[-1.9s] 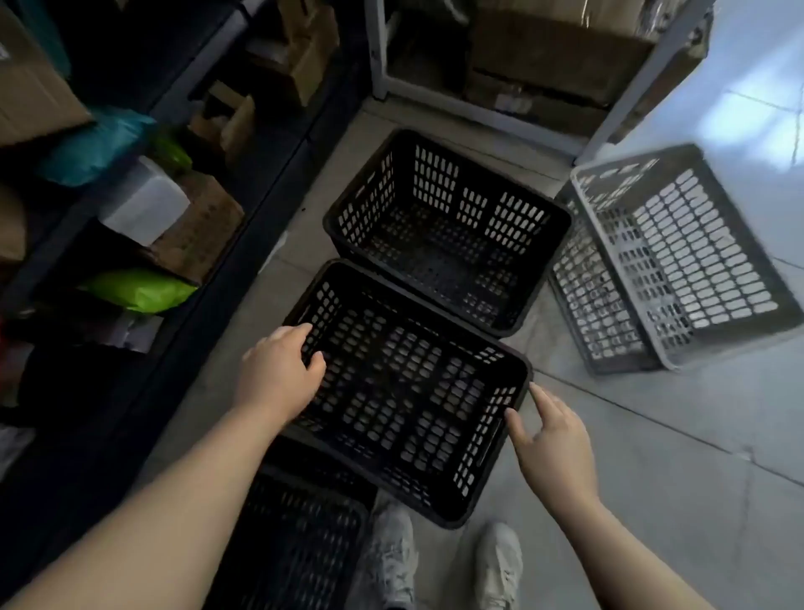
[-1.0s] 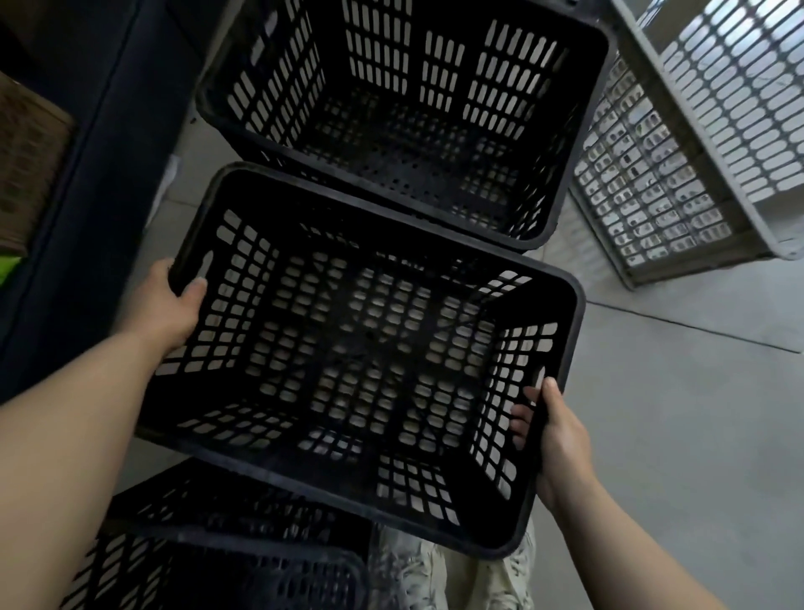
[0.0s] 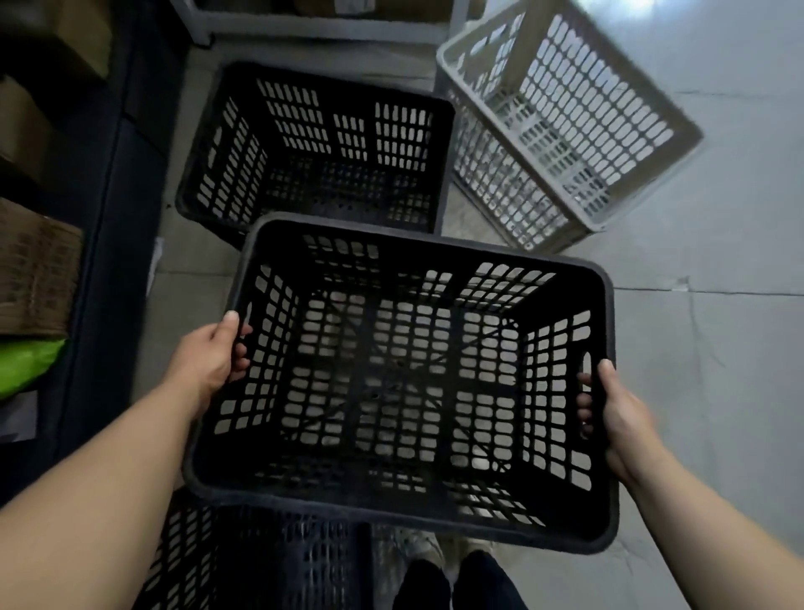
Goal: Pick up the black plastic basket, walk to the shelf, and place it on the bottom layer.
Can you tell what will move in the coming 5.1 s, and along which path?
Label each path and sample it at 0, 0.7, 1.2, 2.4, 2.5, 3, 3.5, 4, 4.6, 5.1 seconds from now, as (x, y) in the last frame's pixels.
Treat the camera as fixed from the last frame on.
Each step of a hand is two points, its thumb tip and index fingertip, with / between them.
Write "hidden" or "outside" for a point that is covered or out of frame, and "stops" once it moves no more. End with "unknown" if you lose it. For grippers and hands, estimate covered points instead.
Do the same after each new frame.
black plastic basket: (402, 381) outside outside outside outside outside outside outside outside outside
left hand: (231, 309)/(253, 323) (580, 257)/(570, 301) outside outside outside outside outside outside outside outside
right hand: (604, 360)/(576, 376) outside outside unknown

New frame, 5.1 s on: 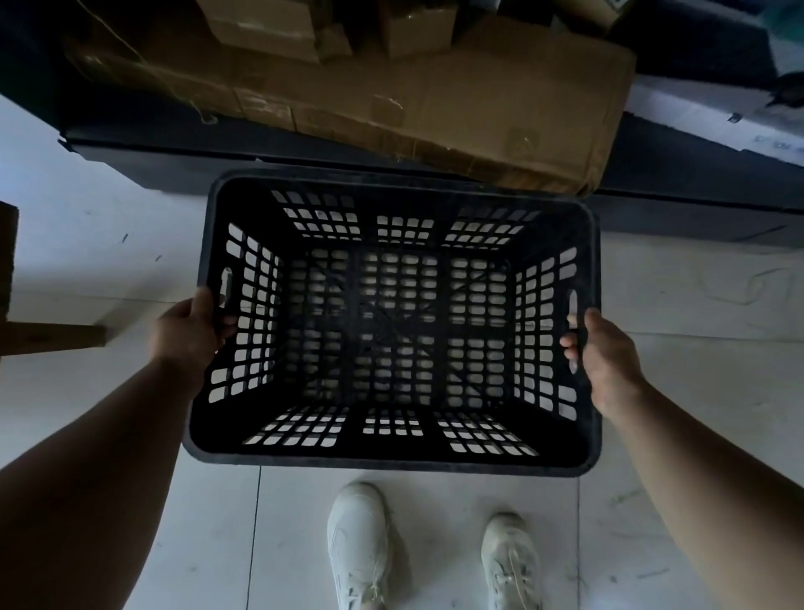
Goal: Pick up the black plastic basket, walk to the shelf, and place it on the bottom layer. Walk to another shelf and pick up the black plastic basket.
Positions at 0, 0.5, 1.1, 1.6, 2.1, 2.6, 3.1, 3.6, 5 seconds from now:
black plastic basket: (397, 327) (402, 332) (470, 462) (470, 462) (470, 462) (470, 462) hidden hidden hidden
left hand: (205, 286)/(231, 304) (223, 295)/(207, 276) unknown
right hand: (589, 311)/(563, 322) (572, 302)/(587, 279) unknown

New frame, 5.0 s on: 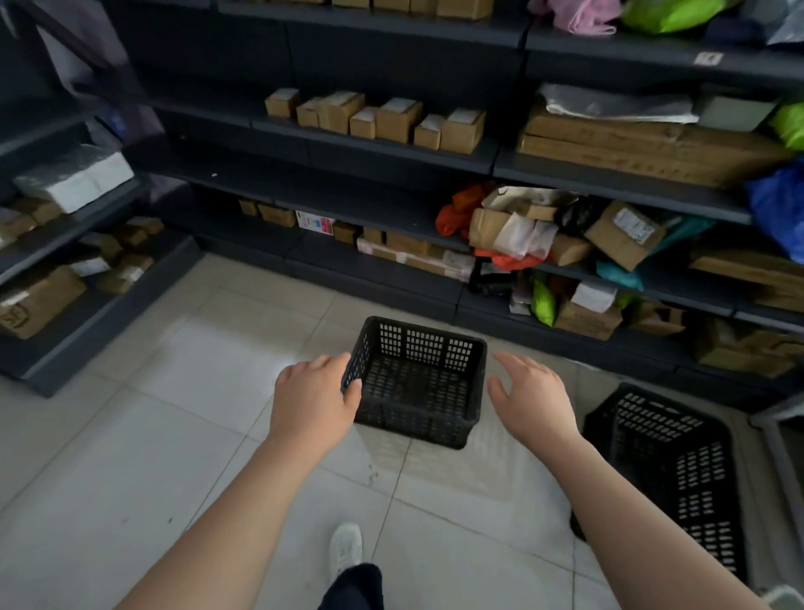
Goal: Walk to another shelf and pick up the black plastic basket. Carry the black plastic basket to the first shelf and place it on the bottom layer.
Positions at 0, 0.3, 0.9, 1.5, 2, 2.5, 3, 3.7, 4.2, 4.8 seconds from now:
black plastic basket: (415, 380) (415, 380) (415, 380) (415, 380) (414, 384) (413, 388) (415, 388) (434, 326) (478, 291) (510, 336)
left hand: (352, 382)/(344, 368) (352, 303)/(350, 291) (391, 298)/(389, 291) (392, 331)/(391, 325) (371, 341)/(365, 338) (362, 340)/(364, 354) (360, 339)/(364, 354) (366, 259)/(369, 279) (400, 203)/(403, 225) (477, 203)/(472, 224)
right hand: (493, 375)/(498, 353) (461, 323)/(470, 311) (463, 310)/(467, 304) (459, 348)/(462, 344) (477, 366)/(483, 370) (485, 368)/(472, 381) (486, 368)/(474, 381) (531, 305)/(517, 319) (611, 279)/(593, 289) (651, 421)/(620, 413)

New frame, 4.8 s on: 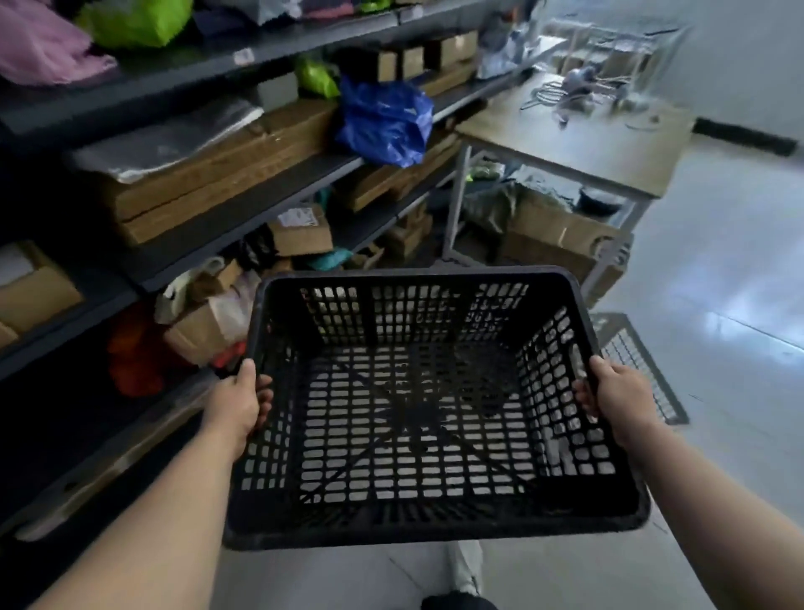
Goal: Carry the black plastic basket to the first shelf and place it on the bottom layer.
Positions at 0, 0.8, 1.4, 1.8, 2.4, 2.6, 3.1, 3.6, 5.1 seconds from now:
black plastic basket: (421, 410) outside outside outside outside outside outside outside outside
left hand: (247, 358)/(273, 381) (736, 387)/(737, 416) outside outside outside outside outside outside outside
right hand: (594, 357)/(583, 375) outside outside outside outside outside outside outside outside

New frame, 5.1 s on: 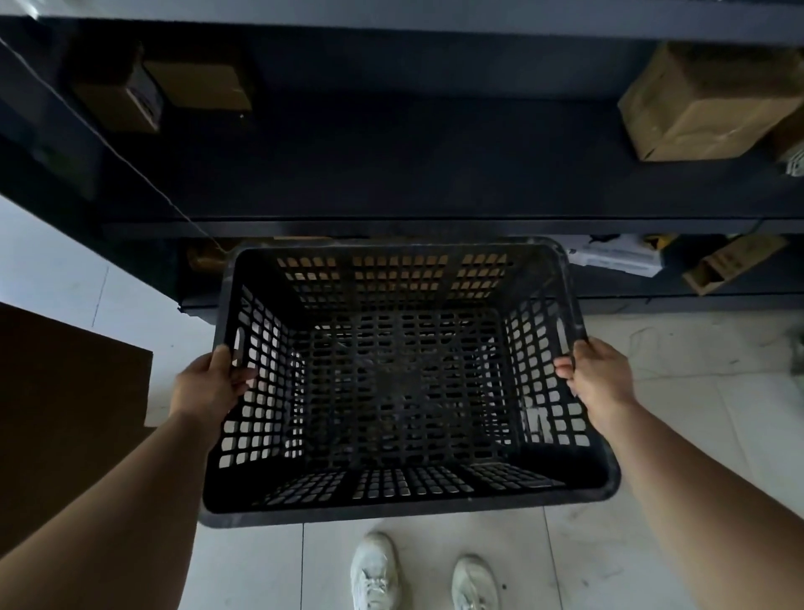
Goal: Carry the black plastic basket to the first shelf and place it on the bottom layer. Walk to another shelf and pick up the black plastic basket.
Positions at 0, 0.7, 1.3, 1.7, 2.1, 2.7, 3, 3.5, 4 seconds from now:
black plastic basket: (402, 380) (402, 390) (411, 459) (410, 455) (415, 466) (418, 481) (420, 477) (428, 546) (428, 546)
left hand: (225, 344)/(243, 354) (222, 355)/(237, 370) (351, 543)/(329, 492) (330, 510)/(322, 492) (334, 525)/(329, 505) (336, 546)/(323, 516) (333, 548)/(324, 507) (343, 519)/(346, 488) unknown
right hand: (580, 344)/(566, 344) (577, 357)/(569, 358) (492, 544)/(499, 474) (491, 501)/(499, 481) (499, 514)/(501, 488) (516, 552)/(500, 491) (517, 548)/(504, 493) (557, 532)/(558, 494) unknown

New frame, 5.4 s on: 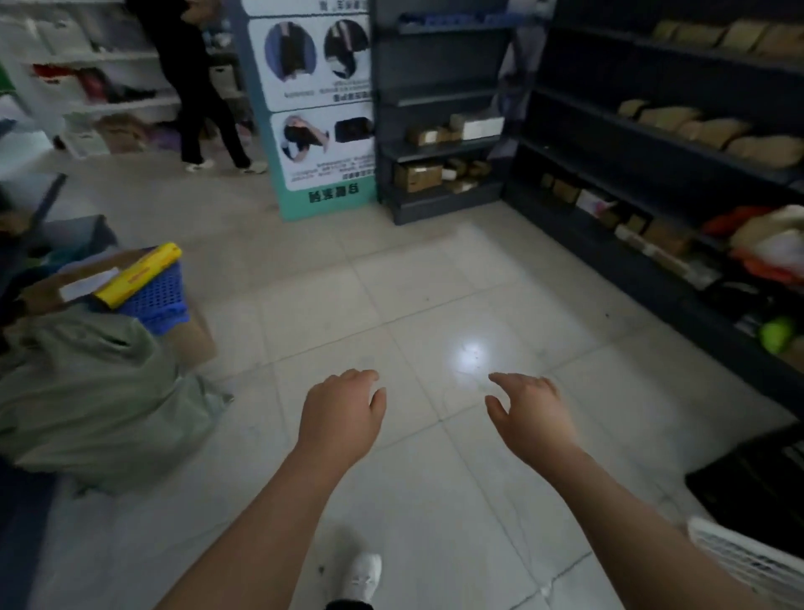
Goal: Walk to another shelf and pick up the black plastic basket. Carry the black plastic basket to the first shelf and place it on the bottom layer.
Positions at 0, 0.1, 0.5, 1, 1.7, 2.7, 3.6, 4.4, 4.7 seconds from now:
black plastic basket: (758, 484) (758, 484) (758, 484) (758, 484) (758, 484) (758, 484) (758, 484) (789, 499) (789, 494)
left hand: (381, 386)/(375, 374) (405, 353)/(400, 347) (515, 300)/(502, 310) (715, 290)/(708, 292) outside outside outside outside outside
right hand: (490, 396)/(490, 375) (508, 376)/(511, 359) (616, 360)/(628, 351) outside outside outside outside outside/(794, 516) outside/(802, 511)

